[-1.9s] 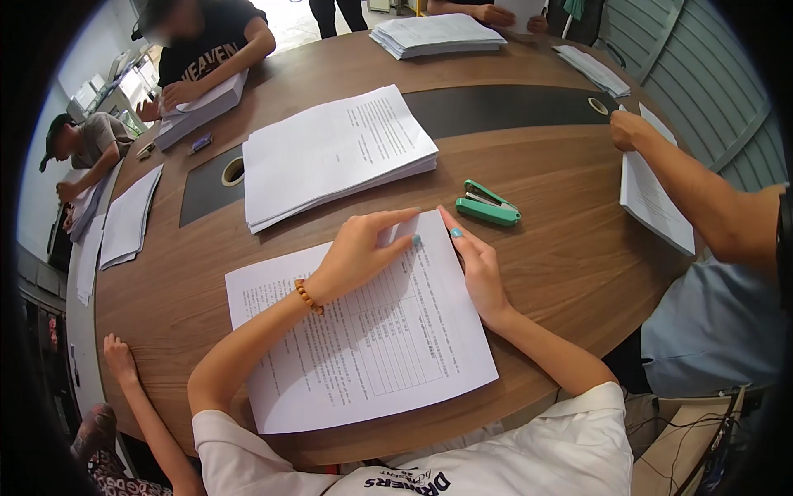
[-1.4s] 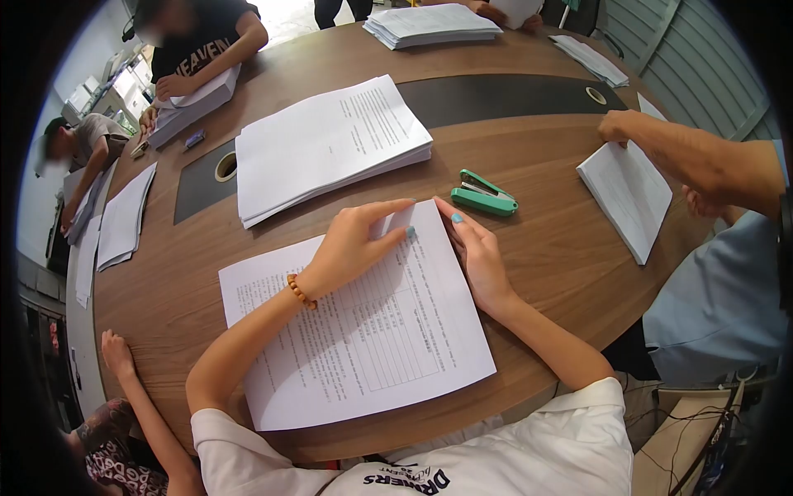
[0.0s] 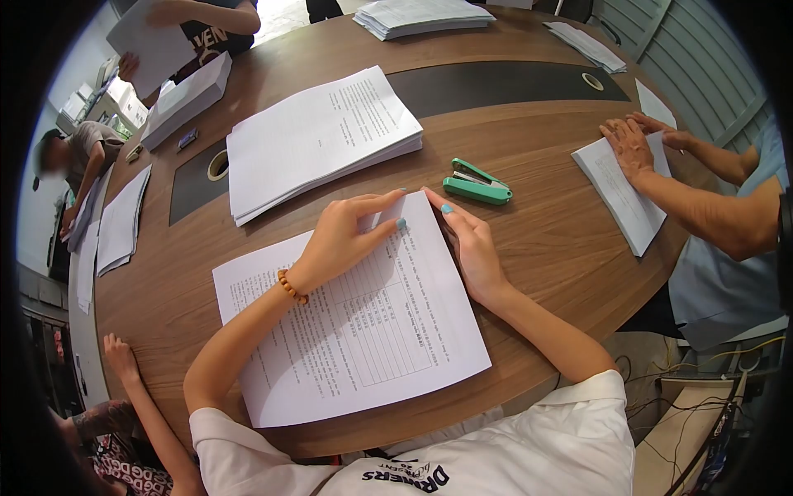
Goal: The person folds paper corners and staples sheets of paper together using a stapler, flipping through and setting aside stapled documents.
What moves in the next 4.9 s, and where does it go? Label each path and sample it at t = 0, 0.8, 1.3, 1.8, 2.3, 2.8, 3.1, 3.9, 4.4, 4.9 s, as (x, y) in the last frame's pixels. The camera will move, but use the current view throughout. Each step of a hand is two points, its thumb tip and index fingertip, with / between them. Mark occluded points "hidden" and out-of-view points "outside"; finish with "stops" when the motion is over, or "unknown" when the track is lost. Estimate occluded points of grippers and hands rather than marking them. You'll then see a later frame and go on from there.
left hand: (393, 226)/(398, 191) (388, 232)/(394, 196) (387, 230)/(386, 213) (387, 234)/(387, 220) (385, 237)/(385, 225) (384, 233)/(382, 214) (385, 236)/(384, 227) (383, 237)/(381, 221) (385, 231)/(379, 209) (383, 235)/(374, 220)
right hand: (444, 211)/(423, 193) (423, 242)/(430, 196) (424, 242)/(416, 201) (424, 245)/(413, 206) (426, 240)/(423, 195) (424, 240)/(414, 199) (429, 243)/(421, 200) (424, 241)/(424, 195) (423, 241)/(413, 205) (427, 244)/(420, 203)

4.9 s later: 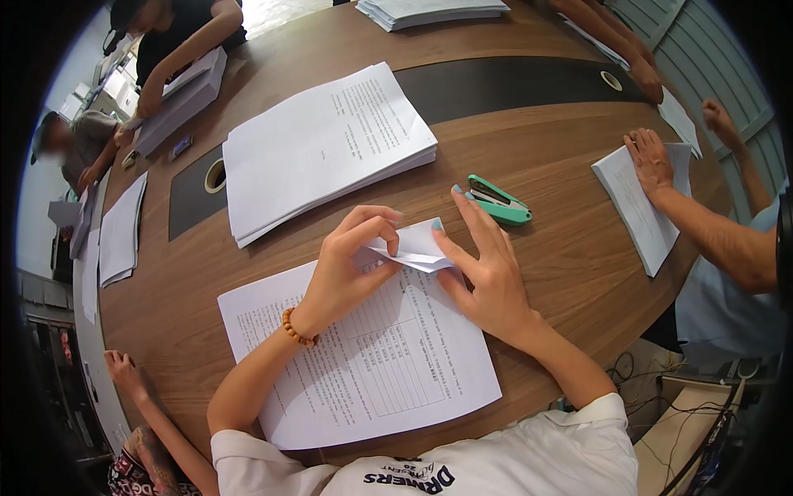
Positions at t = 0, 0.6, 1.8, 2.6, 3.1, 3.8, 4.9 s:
green stapler: (499, 203) (499, 203) (499, 203) (490, 188) (473, 235) (461, 232) (460, 232)
left hand: (396, 266)/(387, 253) (399, 264)/(400, 234) (411, 234)/(413, 222) stops
right hand: (442, 274)/(436, 233) (451, 259)/(453, 214) (448, 255)/(446, 214) (481, 203)/(495, 171) (469, 260)/(471, 223) (458, 255)/(467, 225) (458, 253)/(466, 225)

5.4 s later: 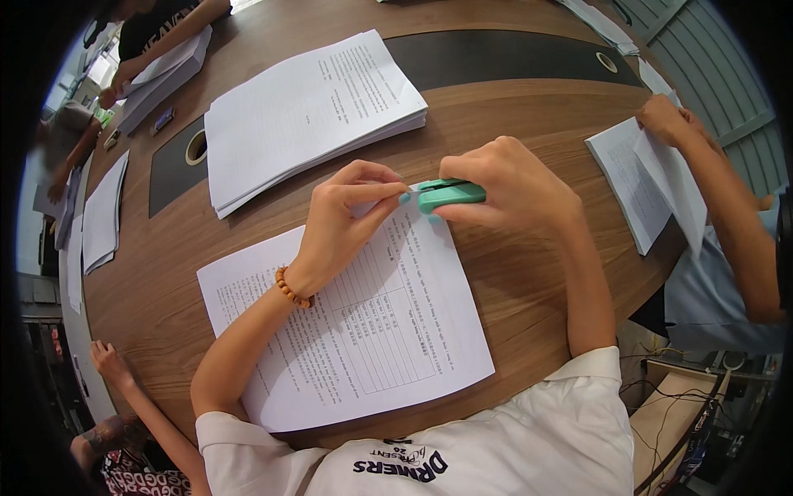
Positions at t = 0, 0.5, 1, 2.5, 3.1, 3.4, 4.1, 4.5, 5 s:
green stapler: (450, 195) (483, 177) (502, 144) stops
thin set of printed sheets: (348, 311) (349, 311) (351, 307) (321, 105) (316, 104) (316, 104) (278, 41) (304, 71) (284, 42)
left hand: (397, 204)/(409, 188) (395, 200)/(402, 187) (365, 207)/(355, 207) (318, 143)/(327, 128) (329, 153)/(324, 136) (326, 150)/(324, 136) (237, 30)/(235, 27) (279, 68)/(277, 70) (239, 26)/(242, 29)
right hand: (444, 212)/(463, 189) (475, 208)/(480, 173) (489, 137)/(485, 144) stops

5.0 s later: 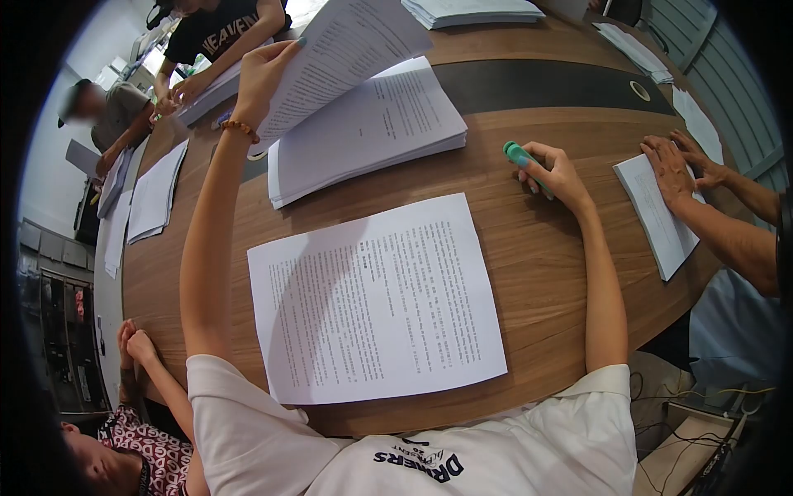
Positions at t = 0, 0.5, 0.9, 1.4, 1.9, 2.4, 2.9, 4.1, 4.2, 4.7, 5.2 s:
green stapler: (527, 165) (528, 165) (526, 164) (527, 165) (526, 165) (527, 165) (526, 165) (538, 159) (538, 160) (527, 157) (501, 170)
thin set of printed sheets: (341, 62) (336, 59) (334, 60) (366, 124) (365, 120) (347, 76) (348, 76) (321, 133) (322, 133) (328, 135) (349, 135)
left hand: (302, 44)/(304, 46) (294, 40)/(296, 41) (291, 40)/(294, 43) (374, 161)/(375, 161) (369, 152)/(369, 152) (303, 79)/(308, 82) (305, 77)/(309, 80) (375, 160)/(364, 165) (378, 161)/(367, 164) (386, 169)/(384, 163) (427, 236)/(428, 203)
right hand: (517, 159)/(515, 163) (517, 159)/(515, 163) (516, 159)/(515, 164) (518, 159)/(515, 164) (516, 159)/(515, 165) (516, 160)/(515, 165) (515, 159)/(516, 165) (529, 151)/(525, 147) (530, 150)/(527, 145) (514, 163)/(519, 144) (469, 231)/(478, 185)

